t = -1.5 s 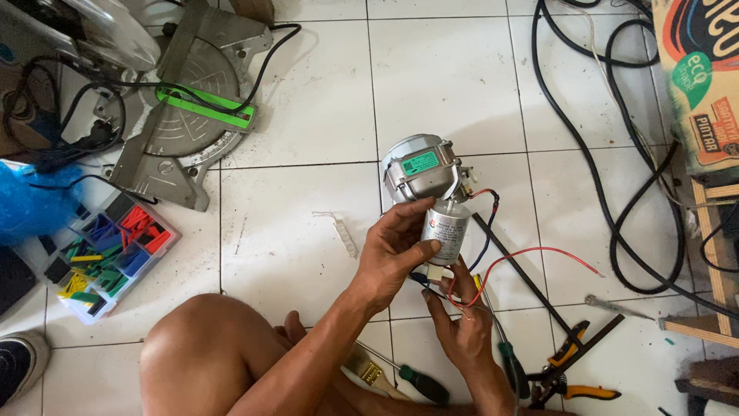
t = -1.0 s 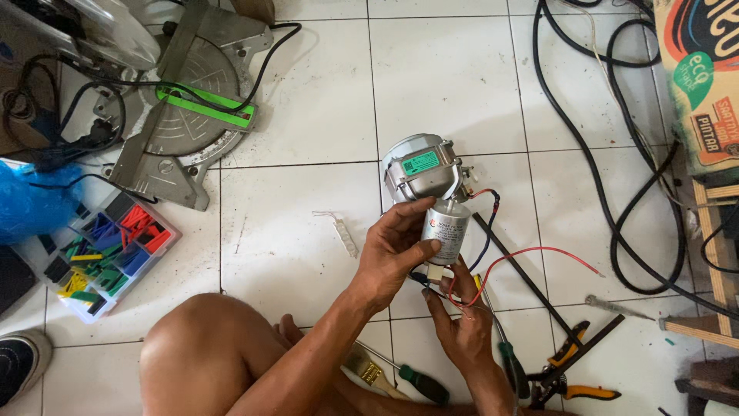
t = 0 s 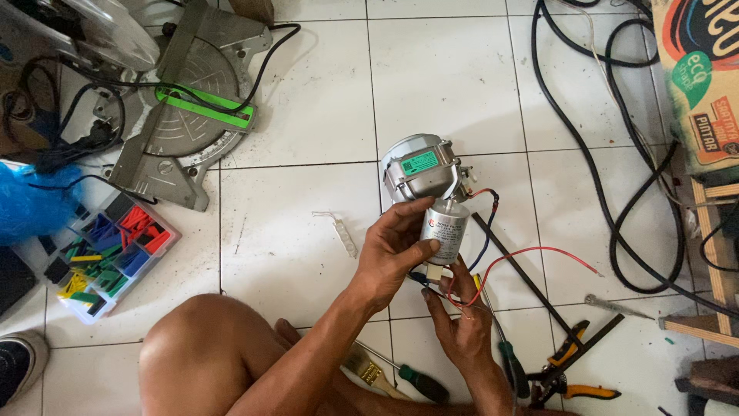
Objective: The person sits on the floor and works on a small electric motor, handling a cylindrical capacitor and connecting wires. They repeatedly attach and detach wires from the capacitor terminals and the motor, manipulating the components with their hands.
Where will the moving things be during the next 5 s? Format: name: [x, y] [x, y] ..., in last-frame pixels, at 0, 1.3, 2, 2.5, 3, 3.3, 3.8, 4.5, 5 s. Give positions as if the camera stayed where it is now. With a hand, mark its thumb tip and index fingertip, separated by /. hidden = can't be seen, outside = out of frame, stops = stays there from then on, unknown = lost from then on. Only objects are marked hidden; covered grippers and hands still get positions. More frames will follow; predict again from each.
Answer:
silver cylindrical capacitor with wire leads: [445, 235] [442, 235] [443, 237] [443, 239] [443, 240] [441, 240] [429, 232] [439, 234] [455, 257]
left hand: [437, 245]/[432, 204] [436, 246]/[430, 204] [433, 251]/[431, 203] [430, 251]/[431, 203] [430, 251]/[433, 204] [429, 250]/[431, 203] [418, 241]/[417, 202] [429, 240]/[423, 207] [450, 255]/[446, 233]
right hand: [429, 294]/[453, 258] [431, 294]/[456, 261] [429, 293]/[447, 259] [429, 295]/[447, 265] [429, 295]/[442, 265] [431, 294]/[442, 266] [427, 296]/[462, 264] [464, 314]/[545, 277] [475, 315]/[491, 286]

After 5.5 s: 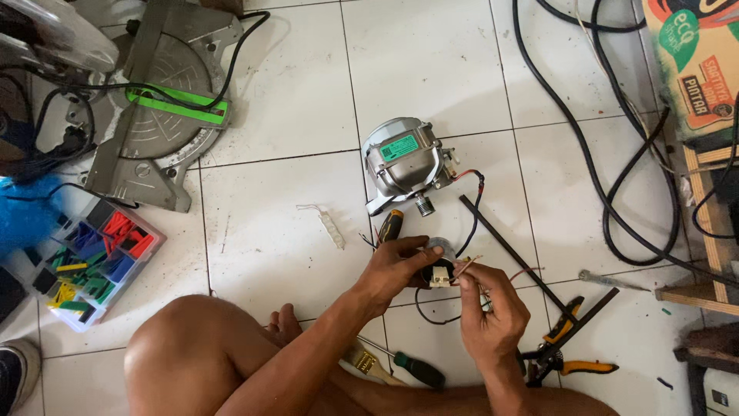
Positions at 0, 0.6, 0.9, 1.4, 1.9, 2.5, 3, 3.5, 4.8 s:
silver cylindrical capacitor with wire leads: [438, 261] [457, 256] [481, 252] [525, 256] [517, 261] [516, 257] [518, 256] [506, 255] [471, 270]
motor's dark blue and red wire harness: [472, 233] [472, 233] [472, 233] [472, 233] [472, 233] [499, 263] [503, 251] [493, 242] [482, 240]
left hand: [440, 247]/[428, 240] [448, 259]/[433, 235] [462, 286]/[449, 247] [435, 324]/[430, 307] [376, 258]/[358, 258] [383, 234]/[367, 239] [409, 225]/[404, 231] [413, 246]/[409, 224] [423, 239]/[421, 218]
right hand: [466, 279]/[461, 269] [503, 258]/[502, 251] [553, 260]/[549, 251] [601, 271]/[599, 259] [579, 269]/[578, 258] [572, 268]/[573, 258] [578, 268]/[580, 259] [564, 268]/[568, 258] [517, 274]/[523, 262]

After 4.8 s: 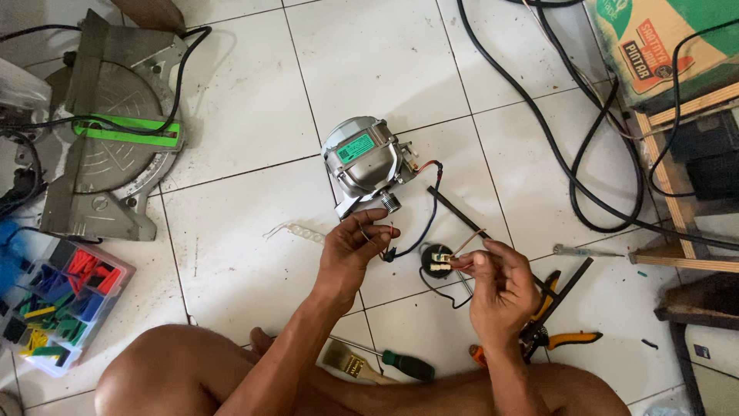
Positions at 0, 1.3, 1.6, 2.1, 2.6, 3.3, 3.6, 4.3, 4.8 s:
silver cylindrical capacitor with wire leads: [436, 260] [415, 273] [410, 277] [408, 277] [409, 282] [406, 285] [410, 283] [409, 286] [404, 287]
left hand: [388, 235]/[385, 215] [385, 235]/[368, 227] [391, 237]/[377, 227] [409, 245]/[412, 247] [418, 253]/[421, 257] [417, 253]/[425, 255] [420, 256]/[425, 258] [430, 265]/[427, 264] [426, 263]/[425, 262]
right hand: [481, 258]/[486, 246] [449, 266]/[451, 250] [441, 268]/[443, 250] [439, 266]/[441, 250] [438, 264]/[448, 247] [441, 263]/[439, 256] [444, 258]/[440, 260] [440, 258]/[432, 265] [437, 258]/[436, 252]

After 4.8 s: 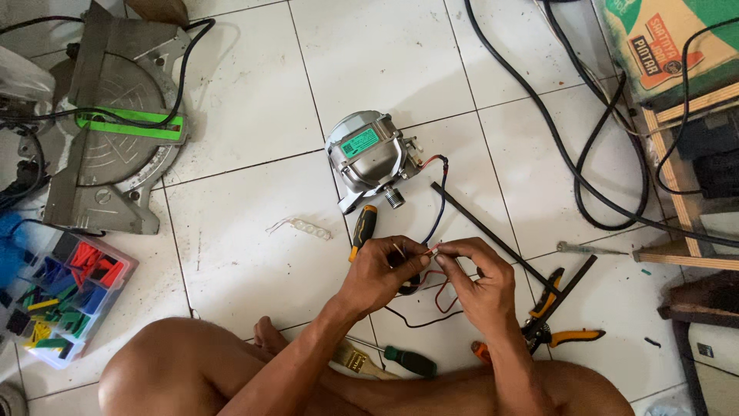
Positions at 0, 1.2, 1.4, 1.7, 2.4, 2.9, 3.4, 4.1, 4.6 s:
left hand: [430, 258]/[429, 257] [395, 218]/[418, 224] [396, 220]/[419, 225] [403, 249]/[414, 223] [410, 239]/[408, 234] [410, 238]/[411, 234] [422, 249]/[423, 247] [410, 235]/[424, 247] [419, 243]/[426, 237]

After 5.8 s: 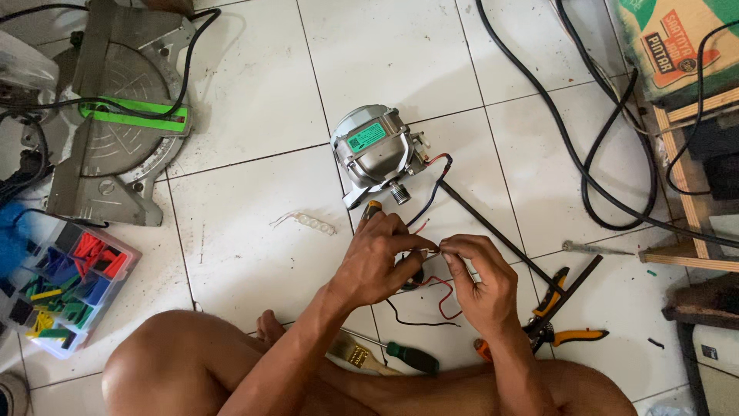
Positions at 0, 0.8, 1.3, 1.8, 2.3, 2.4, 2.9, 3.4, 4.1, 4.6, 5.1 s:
left hand: [423, 254]/[428, 248] [427, 258]/[428, 252] [426, 255]/[423, 253] [426, 255]/[424, 255] [427, 255]/[424, 255] [426, 255]/[423, 256] [425, 257]/[421, 258] [433, 262]/[419, 261] [426, 255]/[419, 250] [422, 240]/[421, 224] [380, 202]/[380, 199]
right hand: [450, 252]/[443, 250] [446, 250]/[448, 248] [446, 252]/[441, 247] [446, 252]/[441, 247] [443, 255]/[438, 249] [441, 256]/[438, 249] [441, 257]/[436, 250] [441, 264]/[441, 268] [439, 259]/[432, 262] [446, 252]/[441, 256] [476, 239]/[473, 241]

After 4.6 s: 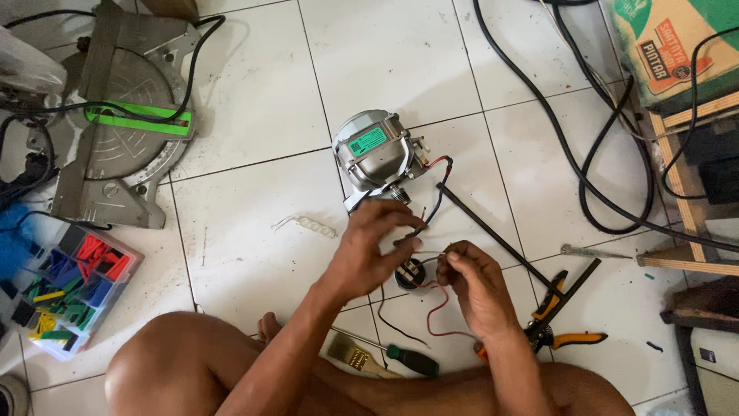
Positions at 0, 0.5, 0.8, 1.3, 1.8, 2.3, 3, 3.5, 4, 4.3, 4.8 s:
silver cylindrical capacitor with wire leads: [410, 274] [418, 270] [418, 270] [418, 270] [424, 268] [424, 269] [422, 270] [423, 274] [417, 258] stops
motor's dark blue and red wire harness: [435, 209] [432, 220] [431, 221] [432, 219] [442, 227] [444, 229] [444, 226] [446, 221] [448, 219] [452, 218] [456, 219]
left hand: [423, 243]/[422, 228] [382, 206]/[381, 203] [380, 204]/[380, 201] [385, 206]/[384, 203] [387, 207]/[386, 204] [391, 210]/[389, 206] [393, 210]/[389, 205] [429, 258]/[428, 245] [425, 247]/[423, 242] [421, 242]/[426, 235] [422, 245]/[428, 222]
right hand: [446, 255]/[442, 259] [477, 242]/[473, 245] [536, 241]/[524, 255] [437, 252]/[447, 236] [456, 246]/[459, 243] [464, 244]/[466, 241] [460, 244]/[453, 232] [458, 244]/[448, 232] [448, 252]/[444, 241] [452, 250]/[447, 241] [450, 252]/[440, 244]

